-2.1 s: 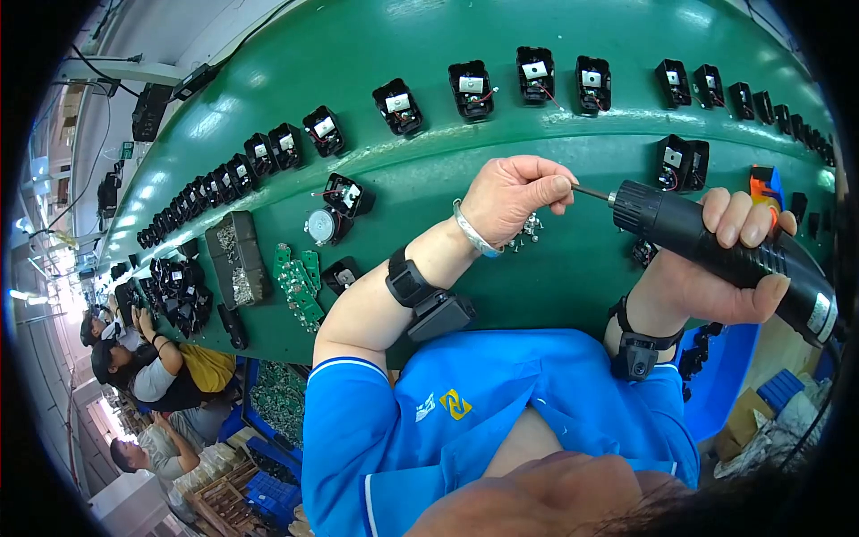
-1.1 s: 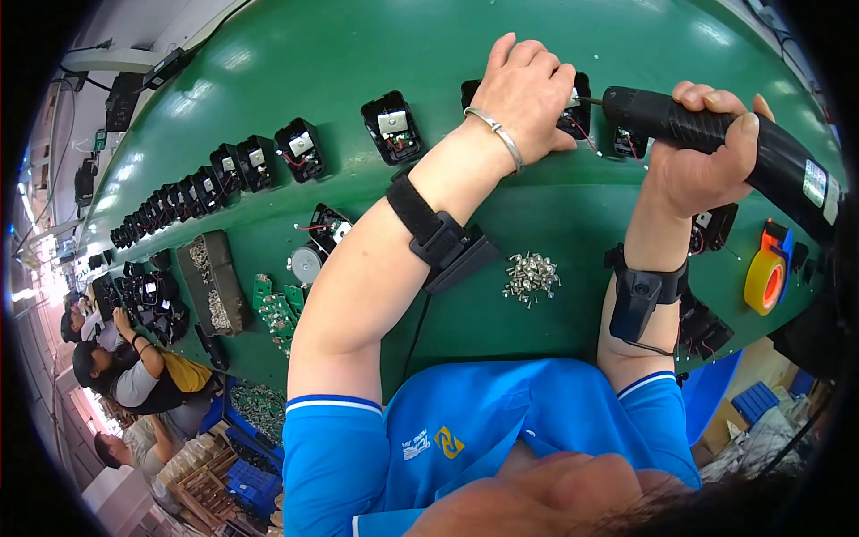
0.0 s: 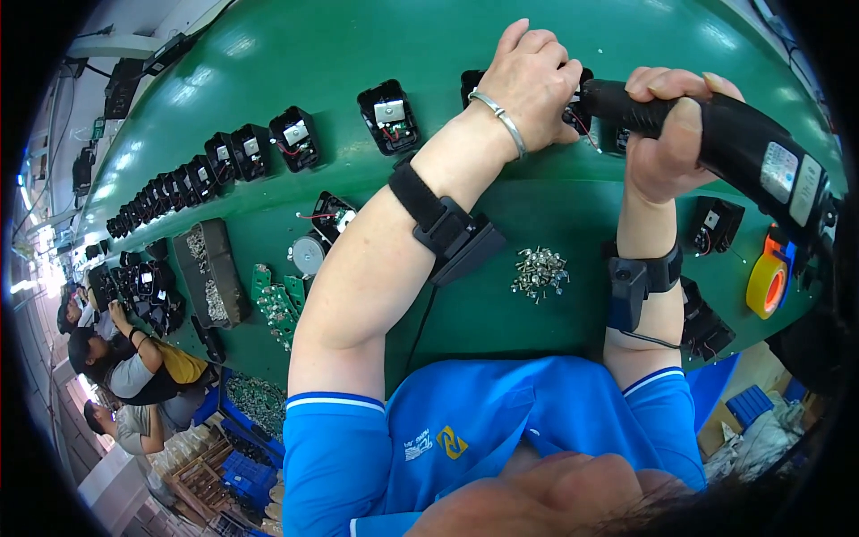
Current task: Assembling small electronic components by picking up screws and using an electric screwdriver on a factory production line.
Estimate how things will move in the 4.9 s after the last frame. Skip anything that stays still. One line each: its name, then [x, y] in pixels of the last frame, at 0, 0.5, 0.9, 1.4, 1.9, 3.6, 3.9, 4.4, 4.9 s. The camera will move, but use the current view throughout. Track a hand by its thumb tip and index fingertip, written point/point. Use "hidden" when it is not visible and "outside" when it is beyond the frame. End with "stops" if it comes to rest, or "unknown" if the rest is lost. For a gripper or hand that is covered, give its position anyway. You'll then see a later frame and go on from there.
black electric screwdriver: [718, 137] [753, 239] [739, 347] [756, 377] [758, 375] [750, 157] [746, 157] [753, 171] [745, 364]
left hand: [569, 124]/[572, 75] [559, 140]/[571, 77] [556, 291]/[556, 287] [611, 251]/[621, 237] [622, 236]/[630, 242] [601, 138]/[605, 82] [594, 136]/[603, 84] [591, 139]/[607, 66] [577, 272]/[583, 265]
right hand: [684, 105]/[711, 72] [804, 277]/[814, 215] [771, 373]/[788, 323] [781, 437]/[817, 374] [779, 436]/[821, 367] [760, 142]/[770, 117] [733, 132]/[750, 105] [744, 133]/[763, 108] [764, 383]/[787, 335]

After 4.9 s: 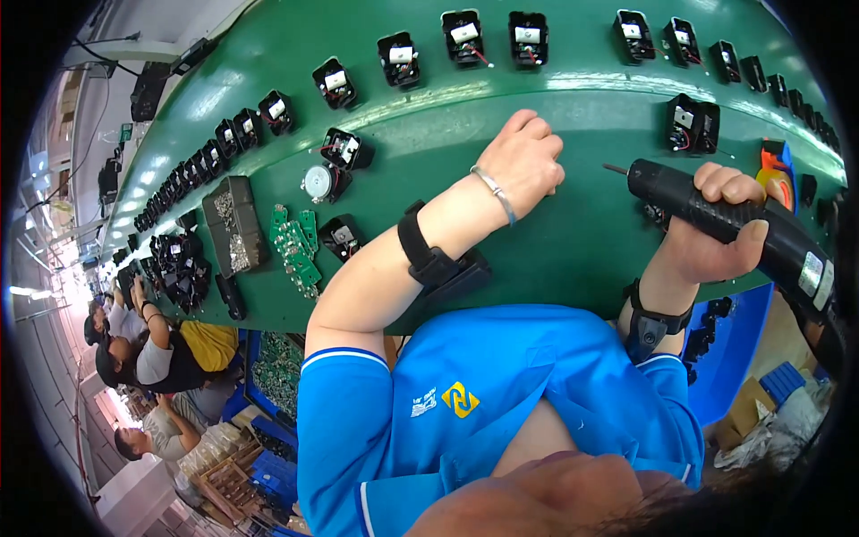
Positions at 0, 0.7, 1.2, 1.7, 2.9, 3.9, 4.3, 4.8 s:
black electric screwdriver: [732, 222] [747, 237] [736, 234] [786, 164] outside outside [816, 179] [815, 336]
left hand: [548, 186]/[552, 178] [558, 153]/[570, 158] [570, 148]/[580, 161] [603, 85]/[588, 27] [632, 66]/[623, 16] [631, 69]/[622, 29] [656, 193]/[670, 174] [679, 195]/[682, 186]
right hand: [762, 236]/[769, 180] [805, 311]/[817, 212] [785, 310]/[807, 199] unknown

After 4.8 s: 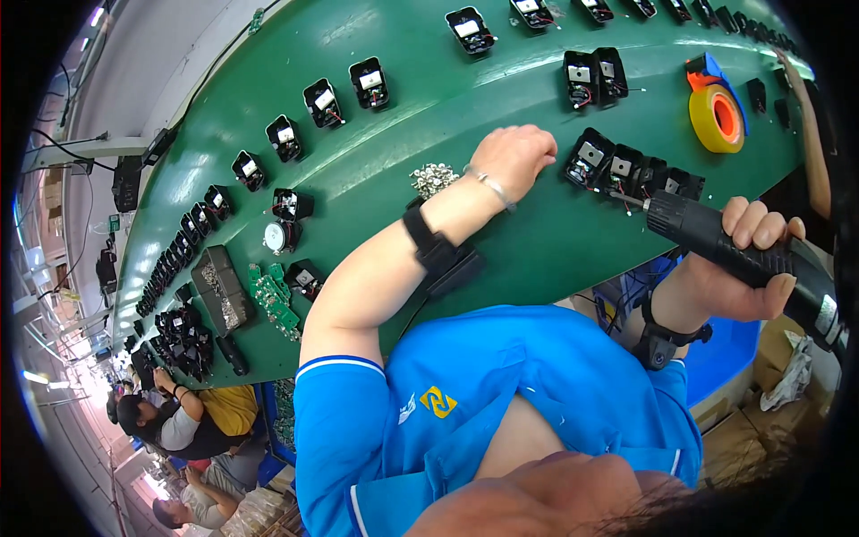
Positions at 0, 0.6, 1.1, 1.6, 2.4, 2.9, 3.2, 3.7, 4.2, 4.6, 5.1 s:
black electric screwdriver: [745, 255] [734, 255] [737, 269] [754, 256] [693, 185] [694, 180] [691, 177] [689, 165] [719, 145] [691, 146] [687, 135]
black plastic housing with metal plate: [588, 158] [588, 158] [588, 158] [604, 155] [571, 176] [579, 172] [584, 168] [586, 164] [439, 46] [413, 48] [413, 48]
left hand: [551, 169]/[552, 159] [572, 197]/[579, 197] [595, 203]/[600, 203] [584, 177]/[614, 117] [572, 210]/[571, 139] [580, 205]/[580, 124] [582, 203]/[587, 120] [585, 195]/[590, 118] [459, 73]/[430, 23] [485, 123]/[476, 100] [515, 148]/[511, 147]
right hand: [786, 301]/[797, 222] [780, 304]/[787, 220] [767, 331]/[791, 246] [789, 312]/[803, 244] [725, 201]/[720, 144] [724, 198]/[719, 137] [716, 203]/[713, 134] [699, 201]/[697, 130] [767, 172]/[755, 106] [735, 160]/[722, 99] [731, 149]/[711, 90]

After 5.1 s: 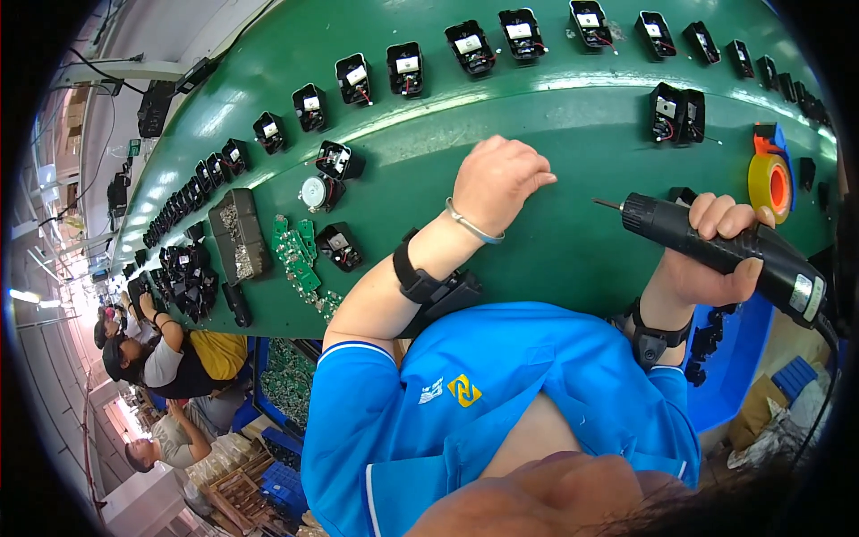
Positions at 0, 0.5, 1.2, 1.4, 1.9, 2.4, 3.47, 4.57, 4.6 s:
black electric screwdriver: [725, 246] [734, 234] [759, 193] [760, 85] [708, 27] [692, 36] [670, 20] [711, 160] [714, 168]
left hand: [546, 181]/[542, 179] [563, 175]/[565, 151] [595, 121]/[589, 84] [593, 64]/outside [589, 63]/[581, 14] [580, 75]/[579, 25] [570, 74]/[571, 25] [528, 204]/[533, 191] [526, 206]/[530, 195]
right hand: [760, 280]/[767, 210] [784, 288]/[794, 197] [818, 265]/[824, 164] unknown

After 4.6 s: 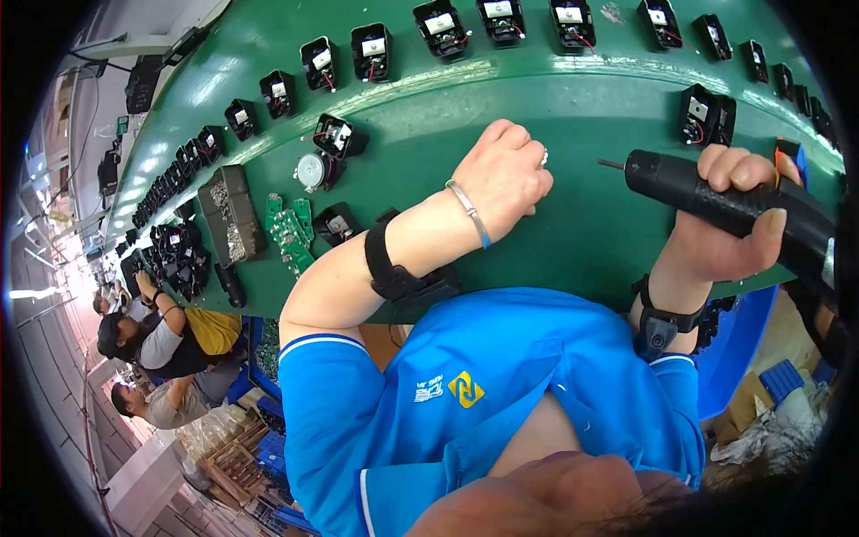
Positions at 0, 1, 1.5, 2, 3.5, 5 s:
black electric screwdriver: [735, 205] [672, 275] [619, 307] [626, 283] [649, 258] [598, 288]
black plastic housing with metal plate: [340, 137] [340, 137] [340, 137] [340, 137] [405, 167] [463, 224]
left hand: [525, 202]/[530, 190] [512, 216]/[521, 209] [483, 228]/[495, 222] [320, 264]/[271, 238] [406, 200]/[402, 130] [468, 251]/[460, 182]
right hand: [782, 236]/[783, 156] [745, 344]/[756, 254] [688, 379]/[710, 279] [701, 348]/[714, 242] [720, 318]/[734, 212] [646, 361]/[685, 232]

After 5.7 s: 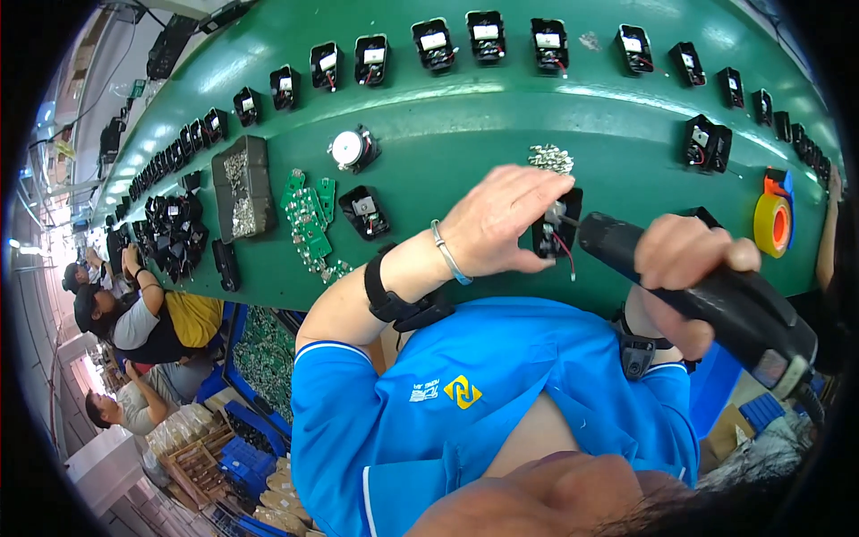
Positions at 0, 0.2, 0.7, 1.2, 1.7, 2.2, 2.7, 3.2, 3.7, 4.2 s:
black electric screwdriver: [701, 289] [758, 286] [748, 264] [739, 247] [759, 224] [749, 202] [771, 168] [737, 63] [726, 58] [718, 52]
black plastic housing with metal plate: [557, 223] [589, 104] [595, 49] [588, 45] [588, 45] [588, 45] [588, 45] hidden hidden hidden
left hand: [543, 245]/[573, 177] [585, 138]/[598, 67] [577, 79]/[587, 45] [564, 185]/[565, 182] [601, 162]/[603, 143] [602, 167]/[611, 148] [616, 96]/[613, 52] [627, 79]/[623, 26] [623, 78]/[621, 33] [619, 77]/[619, 34]
right hand: [704, 357]/[756, 259] [790, 355]/[814, 285] [779, 301]/[790, 239] [770, 277]/[777, 215] [805, 266]/[808, 197] [803, 250]/[797, 173] [823, 210]/[819, 144] [751, 51]/[751, 38] [733, 41]/[735, 28] [721, 38]/[725, 22]

